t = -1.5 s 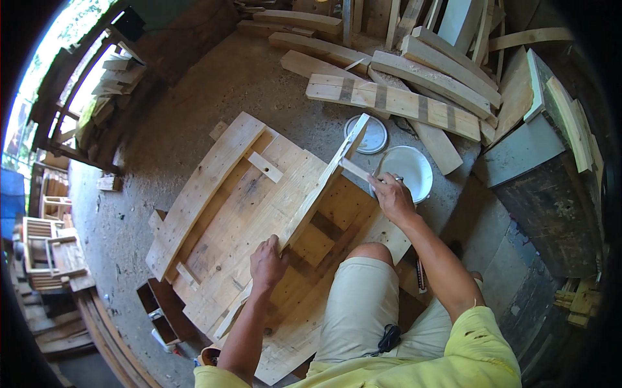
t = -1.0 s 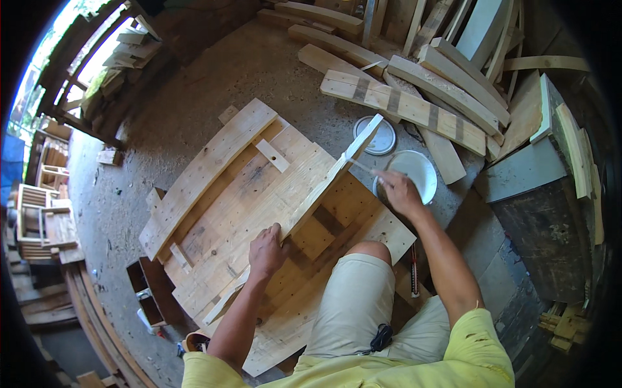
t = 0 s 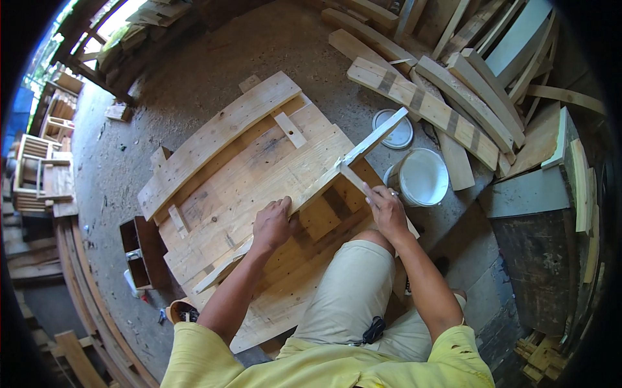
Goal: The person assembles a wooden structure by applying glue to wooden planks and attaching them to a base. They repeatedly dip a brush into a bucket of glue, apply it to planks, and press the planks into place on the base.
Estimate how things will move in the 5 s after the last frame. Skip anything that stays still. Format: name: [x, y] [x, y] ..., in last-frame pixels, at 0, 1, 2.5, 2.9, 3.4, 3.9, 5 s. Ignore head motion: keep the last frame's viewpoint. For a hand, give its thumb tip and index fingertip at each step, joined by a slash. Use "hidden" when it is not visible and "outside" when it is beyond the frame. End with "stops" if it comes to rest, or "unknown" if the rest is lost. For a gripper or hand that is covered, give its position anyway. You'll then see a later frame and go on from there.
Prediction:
wooden plank with dark stripes: [307, 196] [303, 199] [311, 193] [305, 187] [326, 177] [341, 183] [343, 185]
wooden glue spreader stick: [356, 180] [334, 199] [423, 178] [412, 185] [430, 186] [410, 174] [386, 170]
left hand: [294, 217]/[285, 211] [296, 217]/[287, 209] [208, 303]/[182, 279] [207, 289]/[197, 280] [239, 261]/[232, 252] [254, 256]/[248, 239] [254, 254]/[248, 242]
right hand: [369, 201]/[364, 186] [359, 213]/[348, 201] [434, 178]/[431, 180] [423, 184]/[422, 185] [433, 202]/[434, 199] [415, 189]/[413, 185] [393, 188]/[388, 174]

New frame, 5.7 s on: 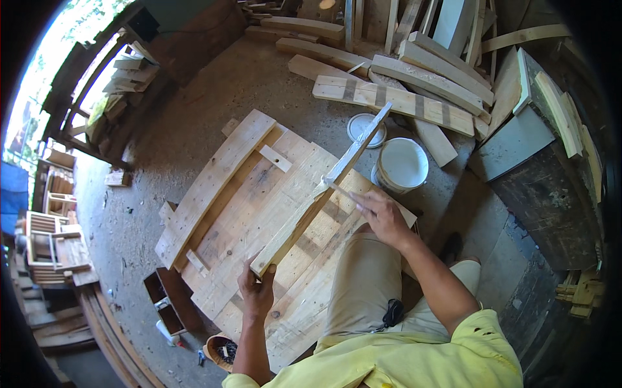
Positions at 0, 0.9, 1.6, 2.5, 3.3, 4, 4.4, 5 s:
wooden plank with dark stripes: [322, 196] [308, 209] [304, 215] [316, 205] [315, 223] [230, 190] [222, 186] [239, 157]
wooden glue spreader stick: [343, 192] [340, 203] [331, 228] [414, 161] hidden hidden [386, 195] [386, 195]
left hand: [272, 266]/[262, 255] [280, 265]/[270, 251] [283, 265]/[273, 250] [288, 269]/[277, 253] [281, 297]/[288, 287] [181, 272]/[170, 271] [230, 261]/[226, 261] [226, 261]/[223, 261]
right hand: [363, 207]/[352, 196] [356, 225]/[343, 211] [345, 256]/[331, 239] [424, 170]/[423, 162] [325, 181]/[321, 165] [259, 158]/[273, 151] [237, 159]/[252, 141] [253, 123]/[267, 104]

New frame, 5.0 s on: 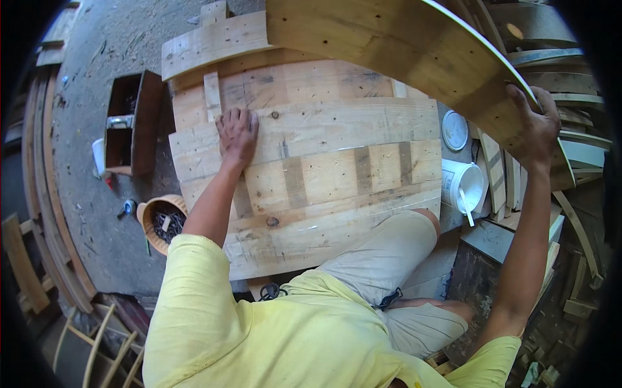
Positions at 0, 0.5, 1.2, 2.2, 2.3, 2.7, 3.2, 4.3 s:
wooden plank with dark stripes: [434, 63] [409, 64] [356, 65] [280, 66] [284, 72] [281, 81] [277, 83] [275, 84]
left hand: [256, 118]/[248, 115] [254, 115]/[246, 110] [250, 114]/[244, 110] [263, 113]/[251, 97] [263, 114]/[251, 95] [264, 112]/[250, 92] [263, 113]/[248, 94] [183, 140]/[164, 135]
right hand: [507, 88]/[519, 90] [485, 82]/[494, 85] [390, 45]/[428, 51] [295, 45]/[325, 45] [291, 50]/[320, 50] [284, 59]/[308, 61] stops

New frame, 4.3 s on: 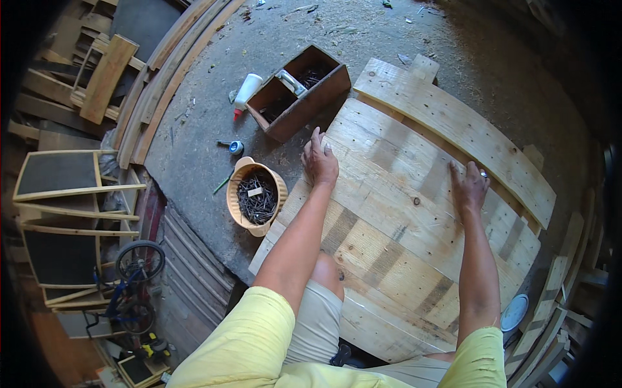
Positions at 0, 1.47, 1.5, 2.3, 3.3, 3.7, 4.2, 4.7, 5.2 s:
wooden plank with dark stripes: [432, 175] [438, 184] [439, 184] [477, 152] stops
pale wooden plank with nail holes: [466, 129] [466, 129] [466, 129] [466, 129] [474, 145] [514, 138] [532, 277] [414, 285] [399, 297]
small dark wood knot chip: hidden hidden hidden hidden hidden [556, 160] [556, 160] [556, 160] [463, 241]
left hand: [328, 148]/[317, 130] [414, 184]/[420, 162] [416, 186]/[421, 163] [420, 188]/[421, 162] [414, 193]/[417, 165] [415, 190]/[417, 162] [418, 231]/[433, 193] [319, 275]/[385, 245] [303, 289]/[374, 264]
right hand: [453, 164]/[467, 173] [460, 161]/[462, 168] [460, 161]/[463, 168] [476, 161]/[481, 157] [477, 132]/[488, 135] [507, 130]/[527, 132] [533, 288]/[553, 288] unknown

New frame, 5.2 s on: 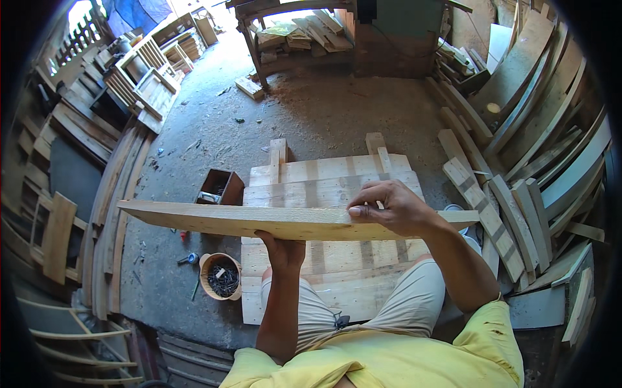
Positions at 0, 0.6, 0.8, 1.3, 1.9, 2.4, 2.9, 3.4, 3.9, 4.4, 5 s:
pale wooden plank with nail holes: [297, 223] [295, 223] [296, 210] [300, 197] [339, 229] [340, 216] [328, 204] [329, 196] [325, 194] [336, 197] [339, 208]
wooden glue spreader stick: hidden hidden [467, 271] [467, 271] [467, 271] [467, 271] [467, 271] [473, 275] [455, 260] [467, 263] [441, 196]
small dark wood knot chip: [349, 210] [417, 90] hidden hidden hidden hidden hidden hidden hidden hidden hidden
left hand: [255, 234]/[271, 210] [257, 233]/[270, 212] [270, 223]/[279, 208] [321, 221]/[320, 206] [212, 255]/[189, 224] [218, 267]/[207, 258] [210, 253]/[198, 246] [199, 228]/[177, 217] [195, 231]/[157, 215] [213, 237]/[194, 225] [241, 254]/[217, 244]
right hand: [350, 215]/[349, 212] [407, 131]/[417, 105] [349, 227]/[355, 192] [360, 213]/[362, 197] [389, 227]/[392, 215] [369, 213]/[366, 201] [435, 201]/[440, 195] [458, 261]/[457, 263] [453, 260]/[452, 261] [463, 273]/[462, 272] [435, 211]/[432, 208]

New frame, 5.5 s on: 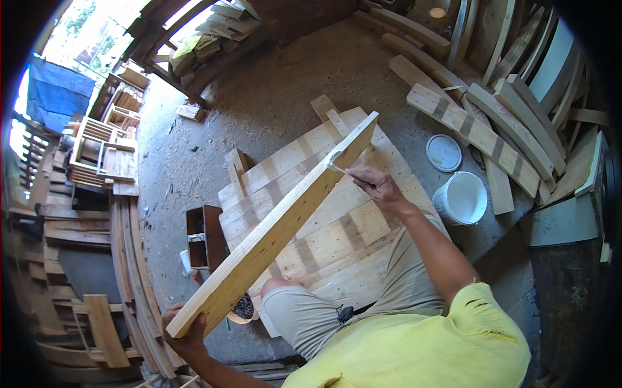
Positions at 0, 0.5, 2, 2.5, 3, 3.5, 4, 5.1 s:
pale wooden plank with nail holes: [279, 223] [281, 224] [289, 217] [288, 216] [294, 213] [292, 215] [289, 215] [266, 246]
wooden glue spreader stick: [344, 171] [330, 186] [372, 146] [370, 140] [389, 117] [396, 115] [379, 129] [300, 208]
left hand: [203, 315]/[185, 313] [208, 319]/[188, 316] [201, 319]/[186, 317] [204, 318]/[188, 316] [205, 319]/[189, 320] [202, 321]/[184, 317] [201, 321]/[182, 316] [218, 313]/[203, 314]
right hand: [358, 176]/[351, 165] [348, 192]/[340, 187] [379, 152]/[372, 145] [378, 145]/[369, 143] [387, 125]/[383, 120] [396, 125]/[392, 121] [384, 138]/[378, 133] [346, 202]/[337, 191]

